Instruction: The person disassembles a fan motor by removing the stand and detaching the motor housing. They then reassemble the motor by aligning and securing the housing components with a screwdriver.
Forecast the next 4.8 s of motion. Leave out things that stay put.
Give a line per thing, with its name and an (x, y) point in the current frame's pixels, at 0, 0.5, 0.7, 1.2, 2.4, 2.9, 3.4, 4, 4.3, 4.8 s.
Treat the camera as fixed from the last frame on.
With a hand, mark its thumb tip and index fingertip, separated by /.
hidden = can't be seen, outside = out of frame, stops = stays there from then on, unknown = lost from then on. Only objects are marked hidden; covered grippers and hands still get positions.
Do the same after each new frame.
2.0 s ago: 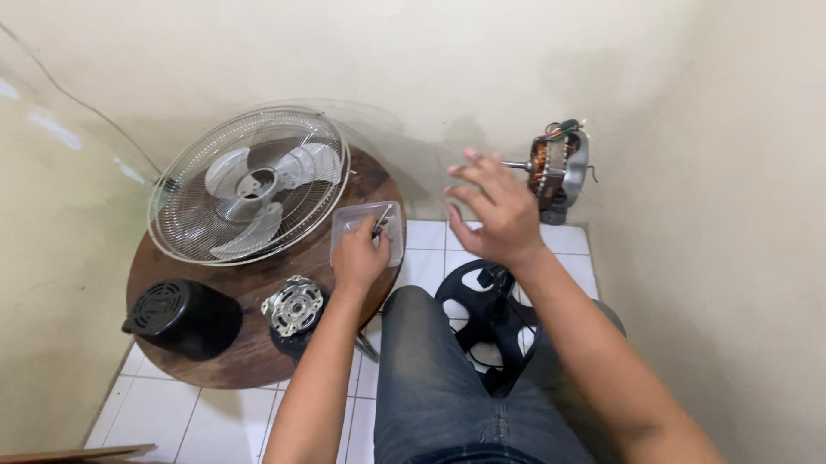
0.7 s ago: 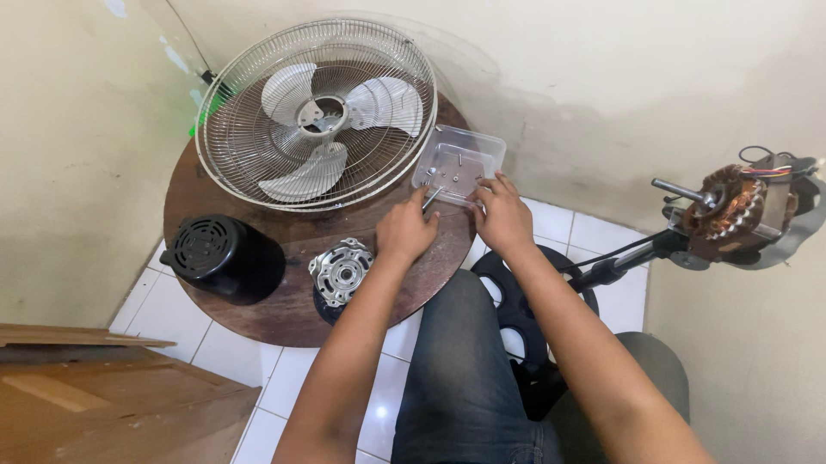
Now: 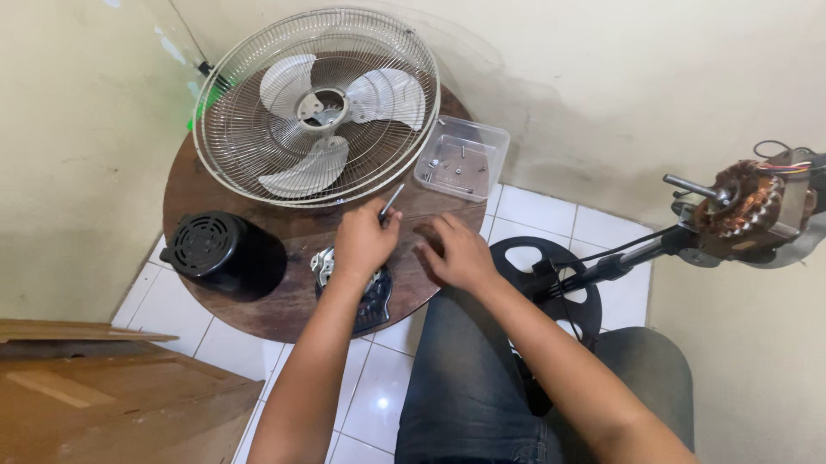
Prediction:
screwdriver with black handle: (388, 205) (301, 275) (303, 292) (287, 296) (503, 219) (625, 209) (645, 217) (651, 221) (674, 203) (637, 175)
silver front motor housing with black plate: (330, 272) (361, 268) (355, 272) (335, 282) (330, 295) stops
fan motor with copper windings and shaft: (746, 206) (746, 206) (746, 206) (746, 206) (746, 206) (746, 206) (714, 202) (721, 207) (755, 180) (731, 152)
silver rear motor housing with black neck: (800, 213) (800, 213) (800, 213) (800, 213) (800, 213) (737, 209) (731, 209) (741, 215) (775, 186) (752, 158)
left hand: (399, 214)/(391, 212) (316, 284)/(303, 280) (320, 292)/(310, 296) (306, 296)/(296, 297) (521, 223)/(511, 203) (650, 219)/(636, 175) (669, 228)/(673, 224) (679, 233)/(679, 231) (700, 219)/(700, 221) (671, 186)/(675, 190)
right hand: (423, 250)/(425, 229) (382, 264)/(391, 242) (373, 268)/(381, 249) (353, 284)/(363, 262) (605, 254)/(612, 227) (654, 268)/(727, 251) (661, 250)/(690, 237) (662, 250)/(686, 235) (693, 240)/(729, 215) (670, 210)/(713, 184)

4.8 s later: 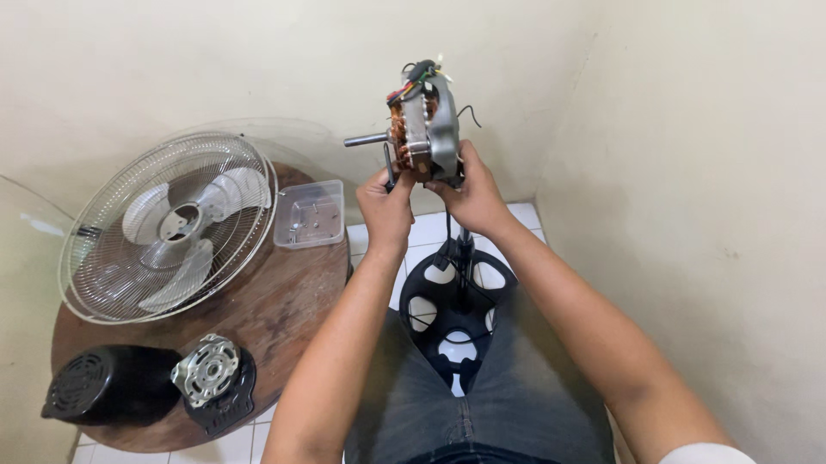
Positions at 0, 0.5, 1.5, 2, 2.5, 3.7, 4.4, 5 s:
screwdriver with black handle: (388, 170) (369, 236) (274, 323) (273, 328) (274, 329) (284, 326) stops
fan motor with copper windings and shaft: (410, 133) (410, 196) (280, 282) (270, 294) (268, 296) (267, 299) (260, 307) (255, 313)
silver rear motor housing with black neck: (443, 129) (453, 185) (313, 262) (296, 275) (293, 279) (290, 284) (281, 291) (276, 298)
left hand: (412, 167)/(420, 169) (386, 227)/(390, 222) (320, 312)/(262, 277) (313, 315)/(266, 295) (309, 319)/(276, 298) (311, 319)/(300, 312) stops
right hand: (430, 183)/(444, 154) (394, 229)/(394, 217) (334, 337)/(311, 312) (317, 345)/(309, 308) (315, 343)/(325, 309) (307, 330)/(325, 303) (318, 315)/(333, 300) (309, 324)/(251, 283)

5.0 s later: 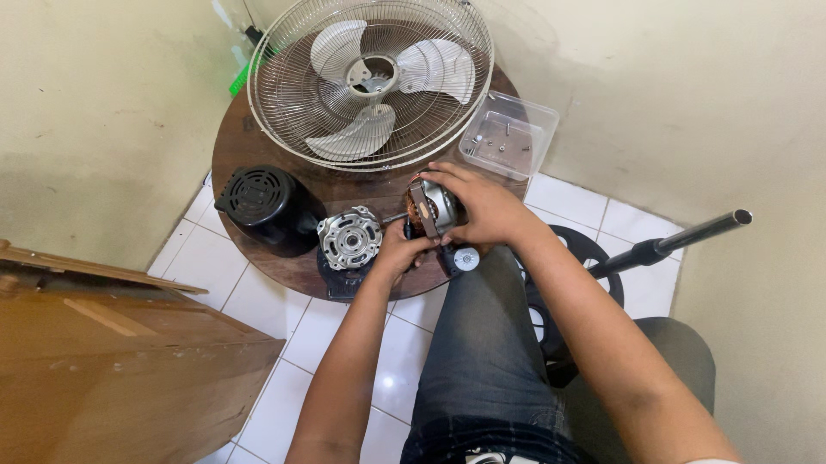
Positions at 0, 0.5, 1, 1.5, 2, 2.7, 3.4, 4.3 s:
screwdriver with black handle: (409, 229) (412, 232) (402, 235) (403, 213) stops
left hand: (437, 241)/(430, 228) (440, 236)/(433, 229) (422, 243)/(416, 229) (444, 241)/(400, 183) (428, 216)/(391, 184) (426, 212)/(401, 189) (413, 210)/(404, 195) (422, 206)/(417, 195)
right hand: (451, 245)/(421, 174) (442, 236)/(428, 175) (437, 232)/(425, 179) (449, 246)/(427, 169) stops

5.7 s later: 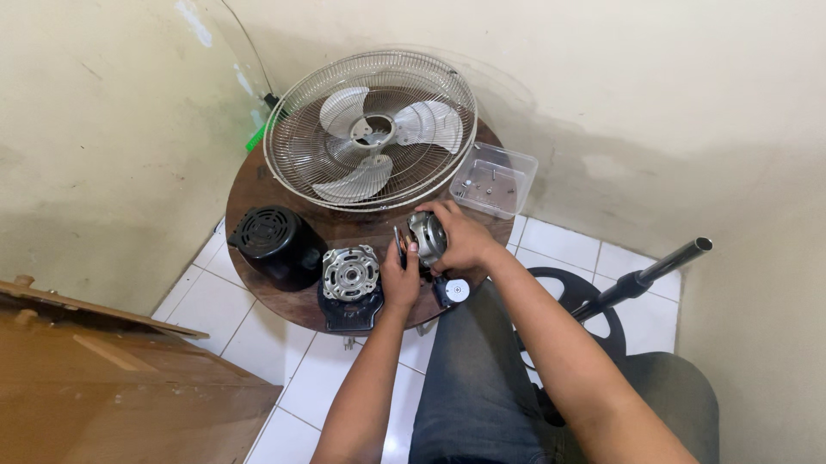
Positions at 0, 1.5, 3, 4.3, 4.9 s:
fan motor with copper windings and shaft: (410, 242) (405, 247) (424, 239) stops
silver rear motor housing with black neck: (429, 237) (432, 237) (458, 234) (464, 231) (488, 206)
right hand: (436, 273)/(419, 209) (442, 272)/(422, 209) (464, 269)/(442, 208) (470, 268)/(462, 197) (476, 239)/(505, 178)

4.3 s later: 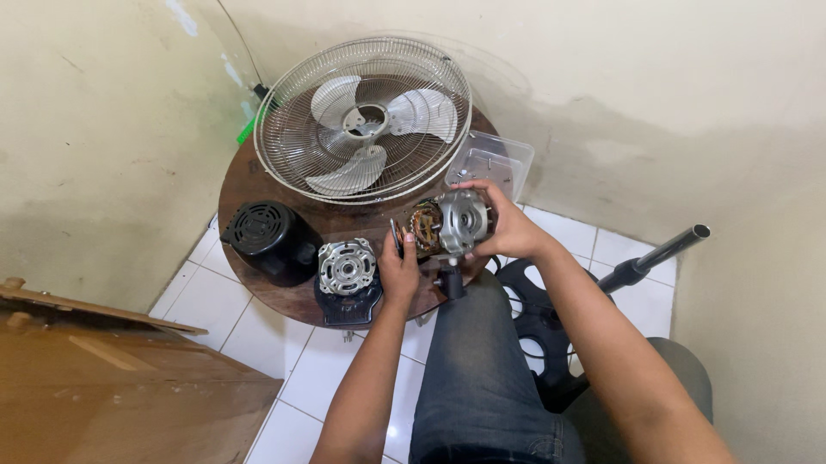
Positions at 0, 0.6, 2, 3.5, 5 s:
screwdriver with black handle: (396, 238) (396, 238) (375, 234) (391, 248) (376, 286)
fan motor with copper windings and shaft: (425, 227) (425, 225) (442, 270) stops
silver rear motor housing with black neck: (462, 220) (486, 195) (492, 200) (444, 217) (402, 243)
left hand: (409, 235)/(407, 232) (409, 236)/(405, 229) (396, 228)/(383, 210) (415, 258)/(410, 240) (402, 288)/(392, 286)
right hand: (468, 258)/(460, 186) (474, 229)/(502, 166) (481, 241)/(513, 166) (433, 252)/(464, 184) (414, 279)/(417, 213)

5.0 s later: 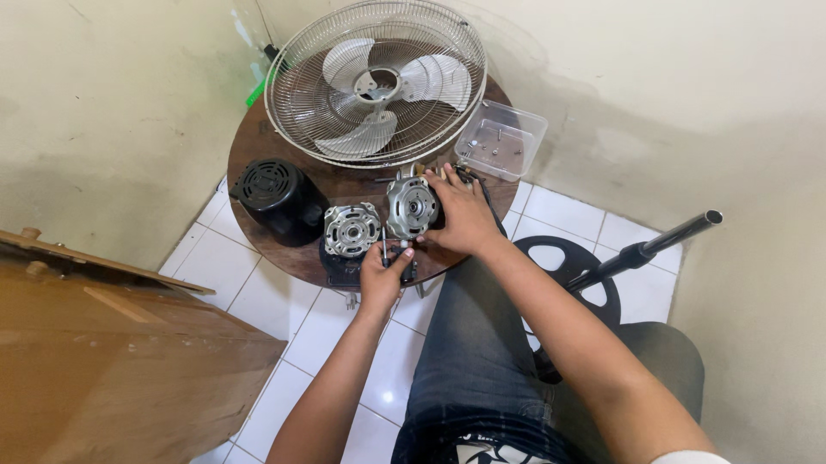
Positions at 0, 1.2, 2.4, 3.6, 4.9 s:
screwdriver with black handle: (385, 249) (377, 241) (396, 229) (705, 232) (557, 235)
silver rear motor housing with black neck: (412, 208) (400, 207) (389, 209) stops
black fan stand with round base: (564, 290) (564, 290) (564, 290) (602, 322) (583, 317)
left hand: (410, 252)/(400, 250) (404, 246)/(389, 243) (419, 226)/(409, 213) (675, 244)/(718, 218) (557, 243)/(580, 227)
right hand: (423, 242)/(428, 176) (430, 216)/(428, 200) (488, 212)/(483, 192) (687, 198)/(657, 206) (677, 225)/(661, 222)

